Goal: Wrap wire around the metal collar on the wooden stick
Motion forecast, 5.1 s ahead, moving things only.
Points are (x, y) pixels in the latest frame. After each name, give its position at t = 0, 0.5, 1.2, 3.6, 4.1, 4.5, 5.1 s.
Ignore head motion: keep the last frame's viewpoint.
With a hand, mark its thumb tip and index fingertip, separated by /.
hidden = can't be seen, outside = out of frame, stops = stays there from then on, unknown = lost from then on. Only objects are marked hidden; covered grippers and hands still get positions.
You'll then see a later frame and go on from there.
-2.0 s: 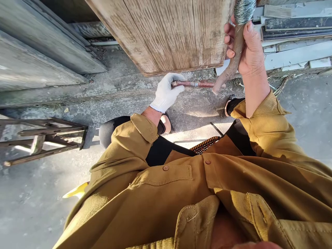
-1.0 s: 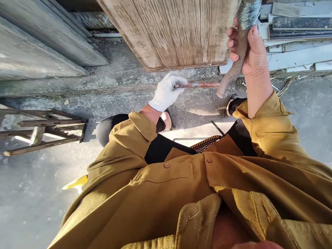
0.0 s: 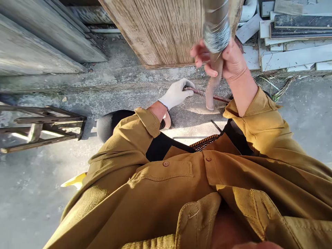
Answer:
bent wooden stick with wire coil: (216, 46) (251, 33) (205, 64) (193, 71) (206, 66) (214, 104) (203, 53)
thin reddish stick with metal collar: (205, 94) (202, 76) (196, 98) hidden hidden (189, 107) (199, 97)
left hand: (191, 94)/(192, 88) (181, 84)/(182, 77) (186, 81)/(187, 83) unknown
right hand: (218, 47)/(200, 47) (254, 34)/(249, 35) (203, 78)/(198, 58) (184, 85)/(190, 74) (200, 71)/(208, 72) (215, 99)/(213, 96) (200, 58)/(204, 59)

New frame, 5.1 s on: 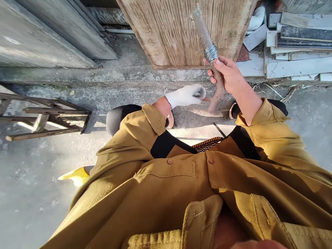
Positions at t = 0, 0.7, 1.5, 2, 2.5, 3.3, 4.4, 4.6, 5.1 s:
bent wooden stick with wire coil: (212, 57) (223, 46) (219, 32) (233, 40) (204, 77) (201, 78) (199, 79) (199, 80) (202, 82)
thin reddish stick with metal collar: (204, 99) (205, 89) (213, 94) (205, 86) (204, 93) (203, 104) (197, 114) (198, 112) (199, 111)
left hand: (200, 102)/(204, 97) (195, 93)/(197, 88) (199, 96)/(200, 90) (194, 90)/(194, 83) unknown
right hand: (209, 62)/(213, 63) (219, 48)/(220, 51) (221, 32)/(211, 35) (223, 54)/(226, 42) (203, 88)/(200, 79) (193, 90)/(194, 81) (192, 88)/(190, 77) (194, 86)/(193, 77) (196, 91)/(196, 82)

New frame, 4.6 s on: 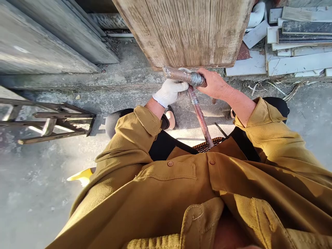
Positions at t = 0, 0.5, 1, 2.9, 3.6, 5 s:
bent wooden stick with wire coil: (199, 80) (202, 82) (204, 89) (200, 95) (200, 95) (202, 91)
thin reddish stick with metal collar: (199, 112) (199, 111) hidden (188, 114) (191, 116) (189, 118)
right hand: (194, 87)/(192, 78) (196, 91)/(195, 82) (198, 100)/(199, 93) (191, 109)/(197, 103) (189, 105)/(193, 100) (197, 99)/(200, 96)

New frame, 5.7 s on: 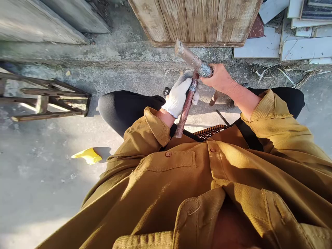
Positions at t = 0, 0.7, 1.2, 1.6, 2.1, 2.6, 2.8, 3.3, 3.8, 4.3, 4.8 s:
left hand: (192, 75)/(194, 75) (194, 77)/(197, 84) (193, 77)/(198, 79) (196, 78)/(196, 82) (198, 80)/(196, 83) unknown
right hand: (196, 79)/(203, 77) (193, 83)/(197, 81) (192, 79)/(198, 78) (196, 77)/(201, 76) (197, 77)/(204, 74) (193, 79)/(198, 78) (195, 80)/(197, 78) (195, 80)/(197, 77) (195, 80)/(198, 77) (197, 81)/(200, 77) (202, 81)/(201, 76)

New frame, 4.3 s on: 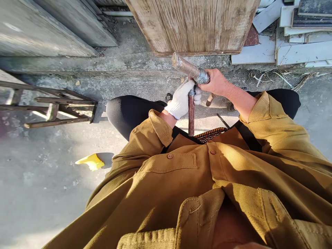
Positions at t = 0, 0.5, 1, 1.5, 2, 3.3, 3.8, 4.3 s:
bent wooden stick with wire coil: (204, 77) (205, 77) (203, 81) (209, 77) (210, 68) (211, 67) (206, 72) (207, 72)
thin reddish stick with metal collar: (191, 104) (192, 101) (191, 111) (188, 107) (190, 102) (193, 95) (193, 98) (191, 95)
left hand: (196, 79)/(195, 87) (203, 80)/(198, 87) (206, 91)/(203, 91) (199, 87)/(203, 90) (196, 83)/(201, 84) (195, 79)/(196, 81) (193, 79)/(196, 81) (195, 77)/(196, 76)
right hand: (197, 86)/(200, 82) (202, 85)/(201, 82) (205, 85)/(204, 82) (212, 83)/(212, 80) (208, 78)/(209, 75) (197, 75)/(205, 74) (197, 80)/(202, 77) (197, 83)/(204, 76)

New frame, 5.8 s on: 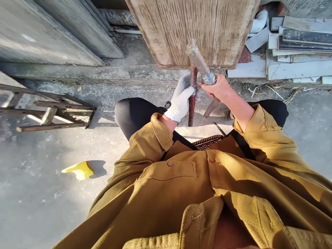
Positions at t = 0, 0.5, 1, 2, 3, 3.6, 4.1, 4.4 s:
bent wooden stick with wire coil: (210, 80) (213, 74) (221, 72) (208, 78) (208, 78) (201, 92) (211, 84) (212, 83)
thin reddish stick with metal collar: hidden (190, 92) (189, 92) (193, 97) (194, 95) (194, 97) (194, 98) (195, 95)
right hand: (193, 88)/(202, 83) (196, 80)/(206, 78) (201, 77)/(211, 77) (195, 83)/(201, 82) (192, 83)/(198, 83) (197, 89)/(198, 88) (198, 87)/(206, 83) (195, 85)/(204, 82)

